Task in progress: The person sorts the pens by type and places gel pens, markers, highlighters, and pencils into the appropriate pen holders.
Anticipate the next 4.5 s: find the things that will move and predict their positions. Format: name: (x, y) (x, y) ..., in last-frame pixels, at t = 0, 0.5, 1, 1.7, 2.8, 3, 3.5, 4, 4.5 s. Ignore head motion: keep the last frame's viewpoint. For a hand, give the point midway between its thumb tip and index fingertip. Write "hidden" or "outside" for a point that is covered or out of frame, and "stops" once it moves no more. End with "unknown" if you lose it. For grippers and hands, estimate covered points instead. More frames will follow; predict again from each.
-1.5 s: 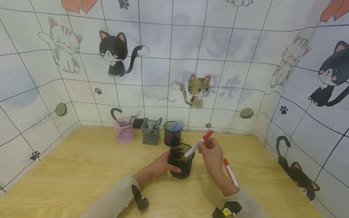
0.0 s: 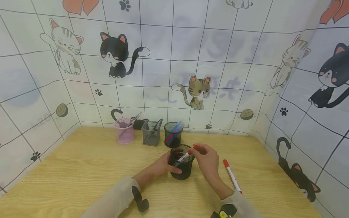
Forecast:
right hand: (194, 148) (194, 148) (196, 148) (222, 154) (232, 166) (231, 168) (230, 172) (228, 171) (228, 166)

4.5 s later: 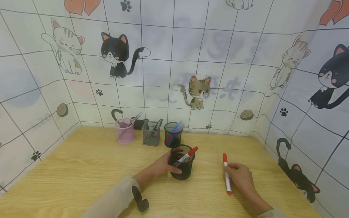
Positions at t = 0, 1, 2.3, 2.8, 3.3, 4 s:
white marker with red cap: (227, 174) (220, 160) (200, 149) (187, 157) (187, 156) (190, 152)
right hand: (228, 167) (226, 155) (205, 146) (201, 149) (200, 152) (198, 153)

